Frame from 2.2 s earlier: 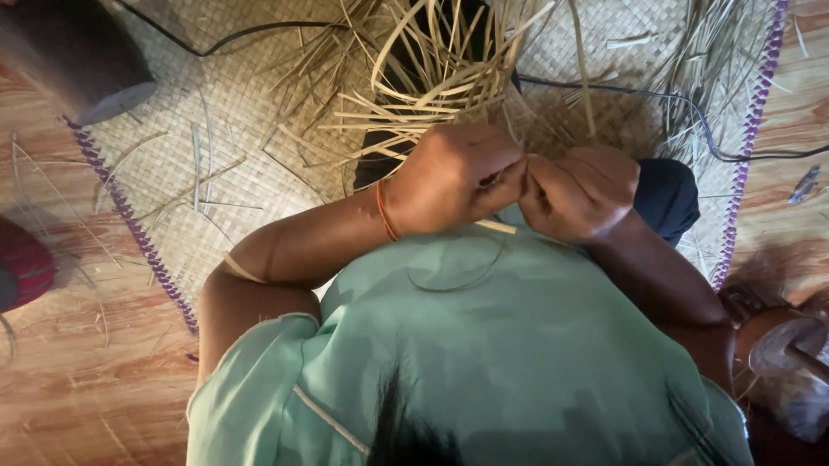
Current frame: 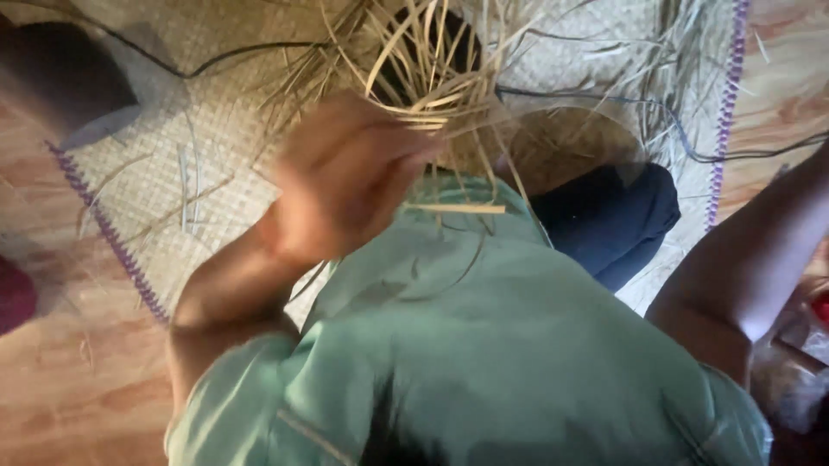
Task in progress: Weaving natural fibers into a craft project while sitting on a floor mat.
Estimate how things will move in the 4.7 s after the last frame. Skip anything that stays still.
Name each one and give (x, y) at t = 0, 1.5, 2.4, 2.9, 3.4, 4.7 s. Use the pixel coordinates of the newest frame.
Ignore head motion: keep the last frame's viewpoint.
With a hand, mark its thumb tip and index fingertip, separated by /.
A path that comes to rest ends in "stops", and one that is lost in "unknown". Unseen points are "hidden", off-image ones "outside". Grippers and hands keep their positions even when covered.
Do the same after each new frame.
long pale fiber strip: (544, 109) (685, 131) (646, 156) (646, 132) (646, 95) (503, 80)
left hand: (435, 132)/(426, 130) (549, 139)/(564, 88) (586, 135)/(608, 124) (376, 32)/(369, 61) (573, 130)/(586, 94) (455, 92)/(434, 95)
right hand: (825, 101)/(818, 77) (685, 148)/(697, 143) outside unknown

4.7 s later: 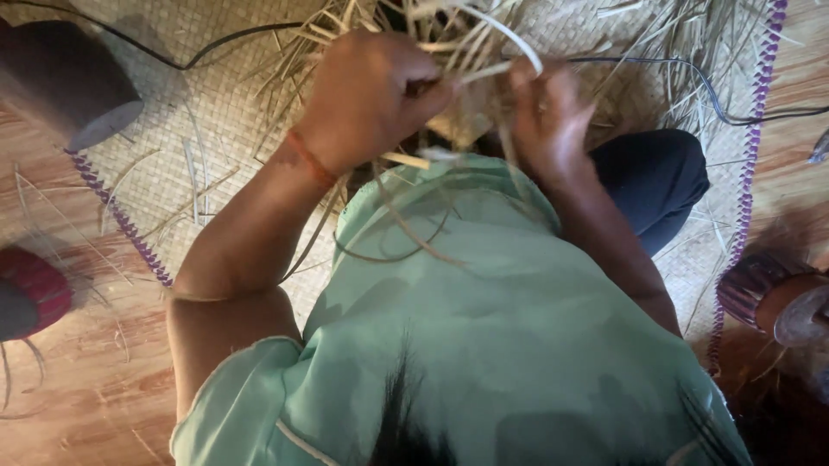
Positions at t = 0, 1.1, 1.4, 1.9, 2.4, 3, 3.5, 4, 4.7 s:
partly woven straw basket: (456, 104) (459, 101) (459, 107) (462, 108) (468, 87) (476, 48) (491, 72) (460, 77) (475, 91)
long pale fiber strip: (499, 67) (485, 86) (482, 93) (487, 86) (505, 59) (559, 77) (533, 86) hidden hidden
left hand: (444, 86)/(423, 91) (445, 114)/(427, 120) (447, 105)/(428, 109) (449, 99)/(435, 97) (386, 109)/(388, 108) (528, 99)/(508, 101) (492, 71)/(468, 78) (567, 171)/(564, 178) (483, 108)/(445, 116)
right hand: (520, 74)/(526, 68) (505, 90)/(504, 81) (498, 98)/(498, 86) (513, 88)/(510, 78) (534, 71)/(536, 61) (512, 86)/(528, 65) (508, 88)/(522, 75) (495, 101)/(506, 93) (495, 116)/(515, 95)

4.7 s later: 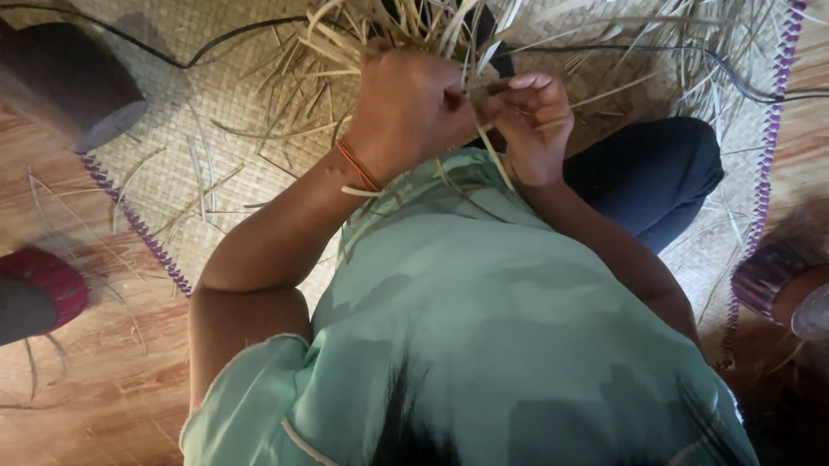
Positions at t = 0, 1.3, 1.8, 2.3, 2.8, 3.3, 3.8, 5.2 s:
partly woven straw basket: (471, 84) (463, 84) (457, 82) (443, 89) (450, 101) (443, 100) stops
long pale fiber strip: hidden (526, 20) (615, 28) (524, 175) (325, 44) (286, 59) (369, 17) (370, 27)
left hand: (481, 102)/(442, 111) (454, 97)/(445, 96) (449, 96)/(449, 91) (426, 99)/(439, 85) (404, 101)/(406, 93) (404, 92)/(399, 90) (423, 134)/(413, 117) (407, 98)/(402, 91)
right hand: (496, 109)/(516, 86) (482, 117)/(497, 97) (472, 107)/(471, 96) (470, 105)/(461, 69) (455, 93)/(453, 83) (456, 91)/(456, 82) (462, 87)/(461, 77) (463, 94)/(463, 82)

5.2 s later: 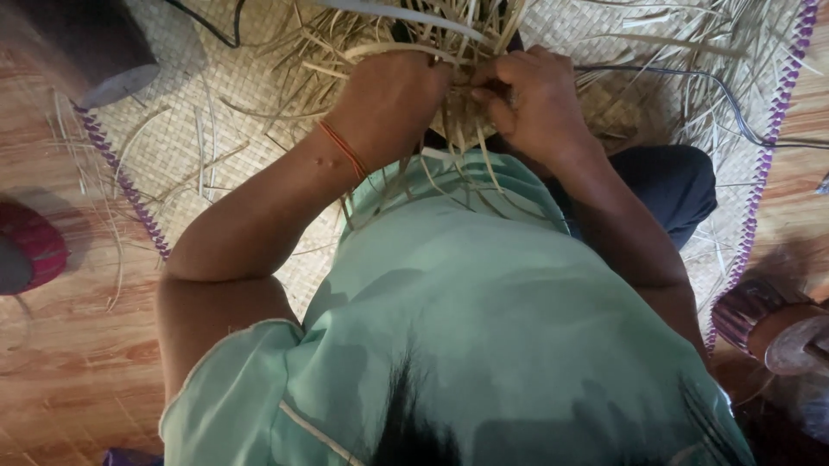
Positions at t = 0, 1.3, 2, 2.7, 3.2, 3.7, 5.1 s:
long pale fiber strip: (402, 16) (366, 20) (319, 29) (347, 183) (334, 184) (336, 135) (326, 90)
left hand: (429, 92)/(425, 84) (435, 95)/(438, 87) (421, 104)/(419, 90) (457, 109)/(452, 118) (445, 113)/(456, 104) (436, 90)/(436, 93) (456, 115)/(464, 119)
right hand: (482, 97)/(483, 85) (481, 98)/(488, 84) (482, 100)/(480, 86) (516, 119)/(519, 108) (514, 123)/(502, 106) (517, 128)/(503, 100) (486, 114)/(483, 98)

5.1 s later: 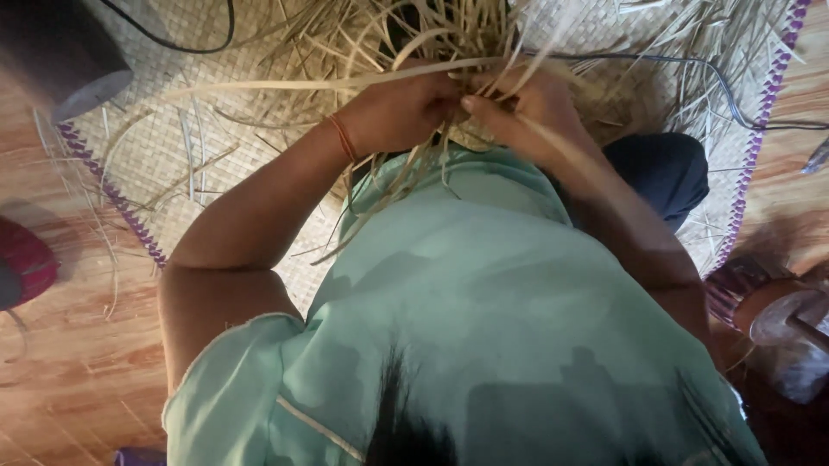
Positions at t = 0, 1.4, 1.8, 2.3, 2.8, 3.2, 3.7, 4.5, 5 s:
long pale fiber strip: (311, 85) (414, 24) (356, 64) (328, 63) (344, 79) (345, 87) (360, 113) hidden hidden
left hand: (445, 110)/(454, 113) (451, 99)/(458, 96) (451, 100)/(457, 106) (453, 116)/(449, 119) (450, 114)/(442, 119) (443, 121)/(463, 104) (451, 104)/(441, 123) (448, 116)/(461, 104) (454, 110)/(446, 116)
right hand: (476, 108)/(473, 91) (464, 115)/(474, 106) (466, 136)/(461, 124) (488, 60)/(498, 50) (476, 118)/(492, 74) (467, 108)/(471, 97) (471, 137)/(459, 124) (481, 112)/(486, 105) (489, 134)/(485, 115)

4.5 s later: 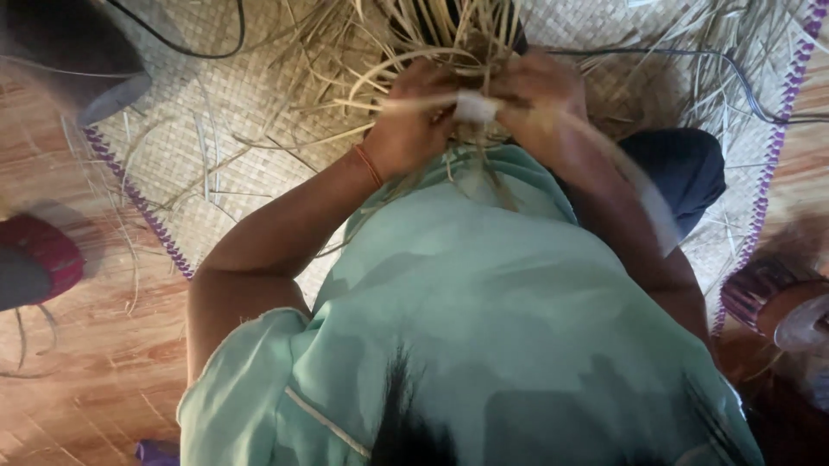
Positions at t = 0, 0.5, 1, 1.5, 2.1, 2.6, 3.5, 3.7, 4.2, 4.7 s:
partly woven straw basket: (471, 110) (471, 105) (474, 102) (471, 100) (474, 106) (478, 104) (465, 106) (472, 92) (482, 69) (480, 83)
long pale fiber strip: hidden hidden hidden hidden (296, 96) (336, 104) (400, 116) (363, 59) (304, 74) (243, 89)
left hand: (455, 113)/(468, 101) (461, 107)/(454, 113) (462, 115)/(472, 104) (461, 110)/(469, 114) (459, 111)/(470, 111) (459, 123)/(463, 112) (469, 98)/(471, 104) (461, 87)/(467, 95) (486, 39)/(461, 65) (485, 97)/(455, 87)
right hand: (487, 107)/(492, 101) (497, 129)/(492, 110) (502, 112)/(491, 92) (490, 108)/(486, 92) (503, 111)/(496, 98) (486, 93)/(485, 80) (482, 117)/(484, 111) (467, 137)/(486, 96) (445, 182)/(453, 183) (558, 95)/(580, 83)

